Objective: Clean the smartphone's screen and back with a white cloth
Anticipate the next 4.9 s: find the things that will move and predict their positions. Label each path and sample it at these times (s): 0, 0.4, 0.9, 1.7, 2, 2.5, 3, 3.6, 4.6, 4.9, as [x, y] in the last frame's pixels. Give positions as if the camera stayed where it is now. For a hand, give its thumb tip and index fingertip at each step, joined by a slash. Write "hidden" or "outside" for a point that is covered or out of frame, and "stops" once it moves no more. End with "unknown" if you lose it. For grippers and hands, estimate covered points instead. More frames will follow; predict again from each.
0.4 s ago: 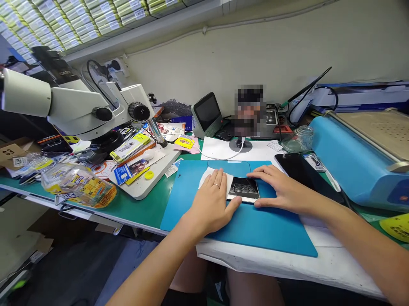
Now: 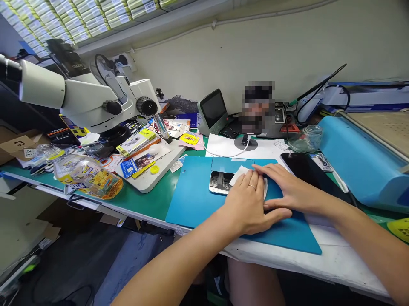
white cloth: [247, 181] [221, 192] [212, 188] [231, 183] [247, 185] [252, 190] [218, 186] [224, 181] [259, 189] [254, 194]
left hand: [295, 214]/[264, 176] [248, 221]/[232, 187] [235, 208]/[220, 179] [263, 213]/[241, 179] [289, 216]/[258, 179] [299, 222]/[264, 183] [247, 209]/[228, 179] [259, 204]/[233, 174] [317, 224]/[269, 181] [304, 225]/[264, 186]
right hand: [260, 205]/[248, 166] [259, 206]/[246, 167] [258, 206]/[245, 168] [260, 204]/[247, 166] [273, 186]/[249, 163] [274, 181]/[250, 163] [275, 182]/[250, 164] [271, 182]/[250, 165] [274, 179]/[251, 163] [264, 181]/[251, 171]

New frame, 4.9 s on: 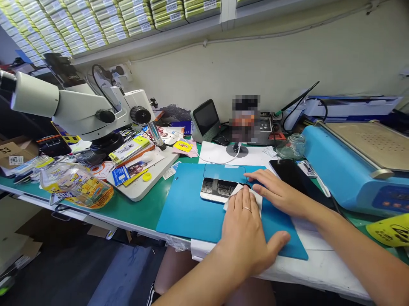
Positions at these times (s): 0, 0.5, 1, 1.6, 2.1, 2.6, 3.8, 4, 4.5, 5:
white cloth: [243, 200] [242, 195] [231, 197] [209, 188] [207, 187] [207, 191] [241, 189] [243, 197] [237, 194] [210, 199]
left hand: [289, 230]/[253, 192] [285, 224]/[254, 188] [263, 220]/[241, 188] [229, 204]/[216, 180] [228, 205]/[215, 181] [231, 210]/[217, 184] [279, 219]/[256, 184] [280, 232]/[255, 193] [267, 221]/[247, 188] [232, 222]/[220, 192]
right hand: [253, 187]/[241, 177] [251, 186]/[241, 178] [249, 192]/[242, 180] [251, 212]/[239, 180] [250, 212]/[240, 184] [250, 212]/[240, 183] [254, 192]/[241, 180] [258, 189]/[241, 178] stops

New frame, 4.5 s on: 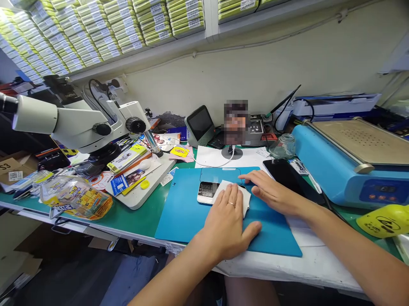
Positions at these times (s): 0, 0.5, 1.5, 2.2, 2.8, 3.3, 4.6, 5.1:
white cloth: [231, 196] [206, 202] [230, 193] [208, 193] [204, 193] [204, 188] [223, 195] [232, 192]
left hand: [260, 220]/[241, 188] [228, 223]/[216, 194] [264, 218]/[240, 187] [230, 214]/[216, 188] [226, 211]/[213, 186] [225, 202]/[213, 181] [254, 223]/[234, 191] [271, 221]/[245, 187]
right hand: [250, 189]/[235, 179] [249, 189]/[235, 179] [247, 189]/[234, 178] [246, 211]/[236, 184] stops

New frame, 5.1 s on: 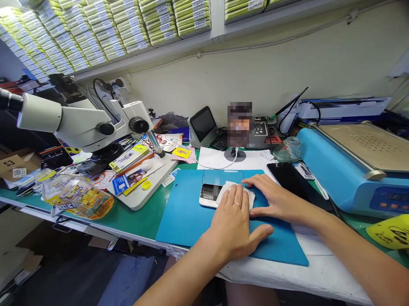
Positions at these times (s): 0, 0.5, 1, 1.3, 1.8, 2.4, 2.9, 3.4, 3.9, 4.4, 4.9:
white cloth: [235, 196] [238, 195] [237, 196] [219, 196] [207, 196] [203, 195] [203, 201] [219, 204] [220, 201] [223, 202] [233, 195]
left hand: [276, 228]/[248, 191] [280, 224]/[253, 191] [275, 228]/[250, 192] [246, 223]/[231, 192] [228, 217]/[216, 190] [226, 215]/[213, 188] [231, 227]/[215, 195] [252, 236]/[231, 198] [253, 234]/[231, 197] [267, 253]/[237, 198] [281, 241]/[249, 191]
right hand: [248, 213]/[239, 187] [251, 201]/[240, 183] [255, 195]/[238, 182] [254, 195]/[237, 182] [253, 194]/[236, 182] [248, 213]/[237, 184] [247, 211]/[237, 184] [248, 210]/[237, 184] [247, 210]/[237, 184] [248, 216]/[237, 187] [248, 216]/[236, 178]

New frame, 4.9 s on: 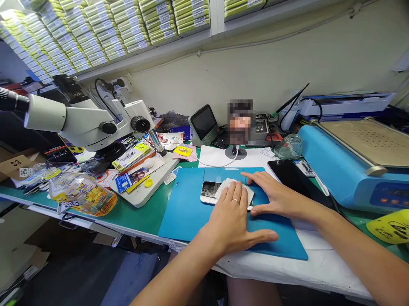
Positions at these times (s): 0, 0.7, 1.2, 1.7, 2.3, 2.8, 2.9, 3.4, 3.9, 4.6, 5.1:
white cloth: [234, 192] [240, 200] [239, 194] [228, 201] [206, 191] [202, 195] [206, 189] [212, 191] [219, 200] [226, 197] [231, 198]
left hand: [281, 236]/[249, 188] [290, 246]/[254, 195] [285, 225]/[253, 186] [262, 233]/[238, 194] [227, 208]/[212, 184] [225, 214]/[211, 188] [227, 204]/[213, 182] [239, 215]/[222, 186] [251, 231]/[231, 194] [257, 224]/[238, 191] [266, 233]/[245, 196]
right hand: [249, 212]/[237, 175] [254, 188]/[237, 172] [256, 186]/[238, 172] [256, 187]/[237, 173] [253, 186]/[237, 174] [253, 187]/[237, 174] [254, 187]/[237, 173] [254, 187]/[238, 174] [253, 188]/[237, 174] [249, 209]/[238, 182] [250, 213]/[239, 185]

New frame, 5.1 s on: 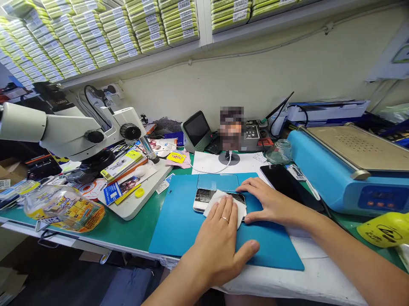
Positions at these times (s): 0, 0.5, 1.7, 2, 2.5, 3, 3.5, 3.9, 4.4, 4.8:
white cloth: [225, 207] [232, 207] [185, 202] [179, 195] [179, 191] hidden hidden hidden hidden hidden
clear glass screen protector: [218, 182] [218, 182] [218, 182] [218, 182] [214, 177] [218, 196] [219, 195] [217, 199] stops
left hand: [260, 243]/[239, 203] [269, 244]/[247, 204] [184, 199]/[192, 196] [173, 192]/[178, 186] [180, 194]/[184, 185] [206, 200]/[209, 181] [207, 202]/[213, 184] [203, 211]/[211, 183] [203, 212]/[211, 188] [203, 213]/[210, 189]
right hand: [244, 221]/[233, 191] [244, 221]/[231, 188] [238, 188]/[233, 172] [232, 190]/[228, 170] [228, 175]/[230, 176] [237, 207]/[236, 206] [234, 213]/[234, 206] [234, 220]/[225, 202] [236, 222]/[226, 203] [237, 223]/[226, 200]

